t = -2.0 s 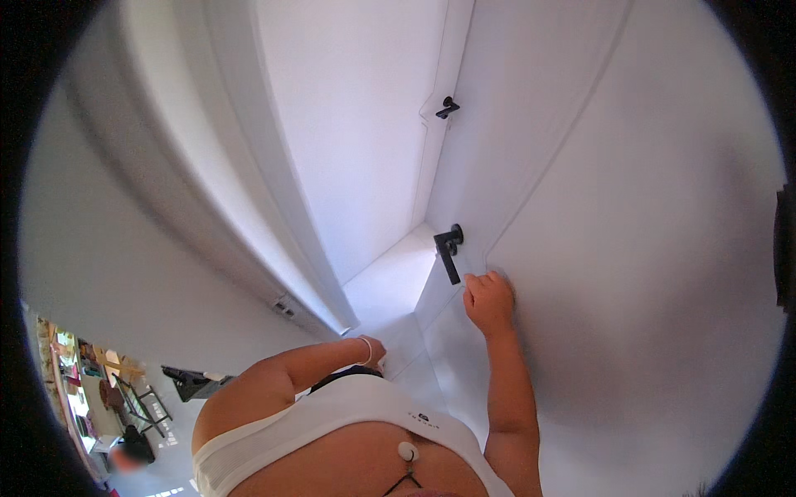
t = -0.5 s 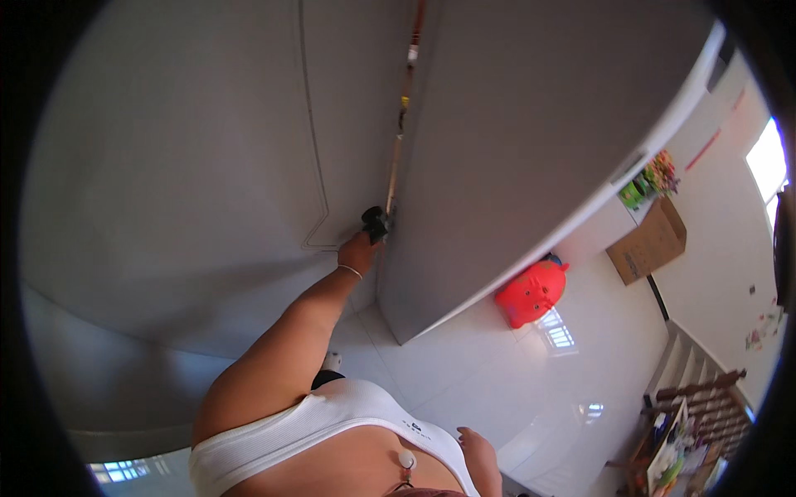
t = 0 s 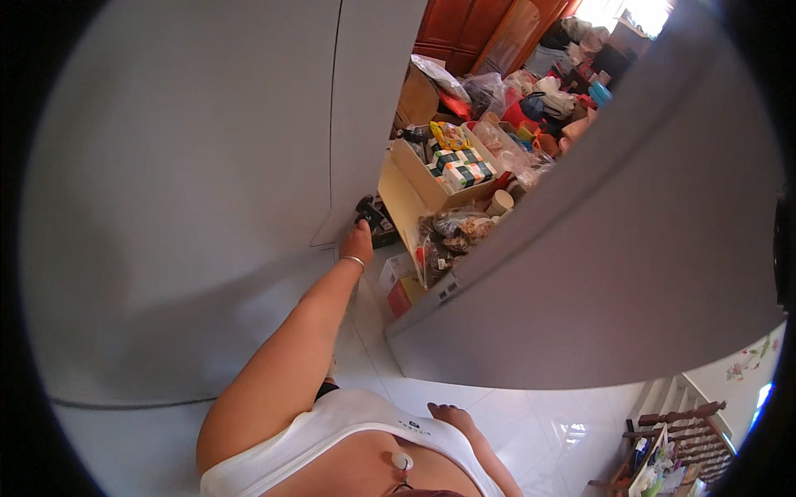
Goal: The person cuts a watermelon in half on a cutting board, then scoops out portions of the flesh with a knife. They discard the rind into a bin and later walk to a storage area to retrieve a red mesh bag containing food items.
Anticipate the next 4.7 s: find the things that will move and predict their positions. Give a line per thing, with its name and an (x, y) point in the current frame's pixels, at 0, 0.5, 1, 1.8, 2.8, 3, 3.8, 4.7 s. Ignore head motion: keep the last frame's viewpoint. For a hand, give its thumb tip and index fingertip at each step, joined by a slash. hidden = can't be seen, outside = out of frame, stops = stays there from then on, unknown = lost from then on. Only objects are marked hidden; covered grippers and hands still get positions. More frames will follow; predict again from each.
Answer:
white door with black handle: (218, 211) (178, 175) (149, 184) (137, 183) hidden hidden (408, 3) (408, 3)
white plastic mailer bag: (442, 77) (442, 77) (442, 77) (442, 77) (442, 77) (442, 77) (442, 77) (459, 66)
left hand: (366, 232)/(360, 227) (280, 175)/(277, 172) (206, 163)/(202, 162) (172, 181)/(161, 174) (233, 142)/(229, 143) (240, 138)/(237, 140) (295, 92)/(293, 94) (381, 69)/(382, 68)
right hand: (427, 419)/(431, 409) (387, 356)/(392, 354) (385, 283)/(387, 284) (322, 176)/(330, 175) (339, 111)/(344, 112) (340, 103)/(345, 104) (418, 71)/(409, 74) (469, 54)/(469, 61)

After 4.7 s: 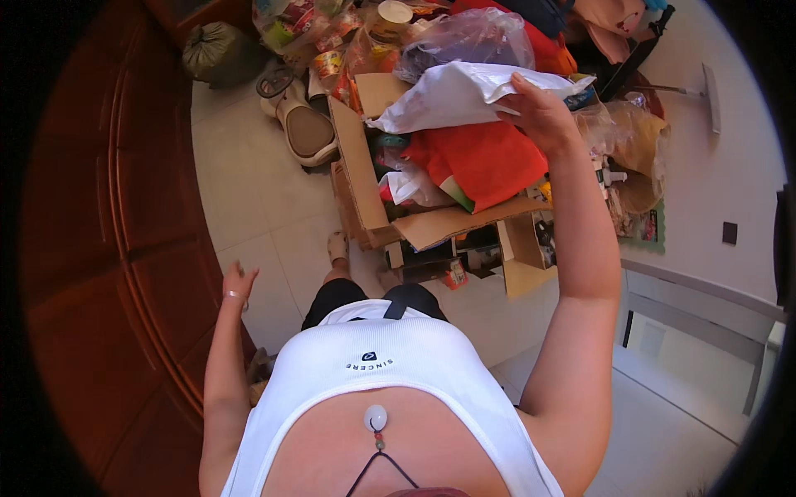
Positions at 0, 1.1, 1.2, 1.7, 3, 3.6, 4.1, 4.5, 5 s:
white plastic mailer bag: (466, 97) (398, 60) (397, 61) (380, 62) (461, 172) (441, 177) stops
red mesh bag: (479, 162) (485, 151) (496, 156) (534, 172) (590, 313) (638, 275) (679, 275) (727, 312) hidden
left hand: (249, 270)/(231, 262) (329, 48)/(327, 47) (328, 55)/(325, 52) (312, 59)/(306, 54) (396, 215)/(409, 196) (585, 268)/(643, 236) unknown
right hand: (509, 70)/(494, 71) (553, 183)/(551, 174) (567, 193)/(567, 181) (630, 199)/(622, 183) (649, 368)/(647, 355) (688, 342)/(689, 325) (738, 234)/(738, 209) (764, 202)/(757, 171) unknown

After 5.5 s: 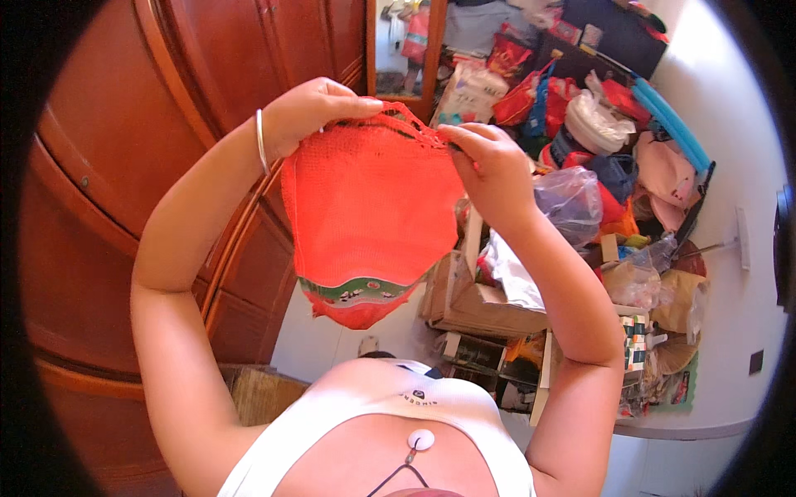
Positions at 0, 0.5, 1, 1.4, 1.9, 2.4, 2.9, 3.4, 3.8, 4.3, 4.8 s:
red mesh bag: (369, 211) (376, 257) (377, 272) (392, 262) (432, 237) (486, 254) (472, 292) (431, 295) (397, 279) (352, 241) hidden
red instant noodle cup: hidden hidden hidden hidden hidden hidden hidden hidden hidden (401, 237) (477, 193)
left hand: (375, 109)/(372, 127) (347, 210)/(357, 219) (350, 244)/(353, 244) (327, 213)/(328, 199) (346, 249)/(362, 238) (382, 234)/(403, 230) (387, 255)/(409, 248) (326, 245)/(351, 242) (298, 249)/(320, 242) (273, 226)/(284, 226) unknown
right hand: (454, 156)/(446, 139) (398, 319)/(402, 317) (362, 283)/(359, 283) (377, 251)/(374, 249) (462, 215)/(460, 210) (496, 248)/(497, 240) (459, 281)/(461, 271) (406, 269)/(406, 254) (373, 259)/(371, 244) (419, 247)/(425, 226) (487, 196)/(488, 197)

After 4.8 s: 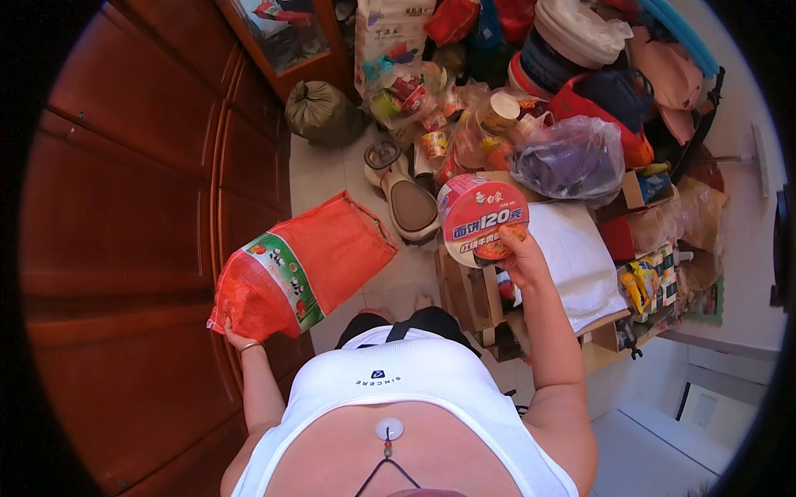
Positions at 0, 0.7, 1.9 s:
red instant noodle cup: (483, 220) (501, 137) (395, 106)
right hand: (500, 229)/(497, 215) (507, 142)/(510, 143) (400, 108)/(420, 97)

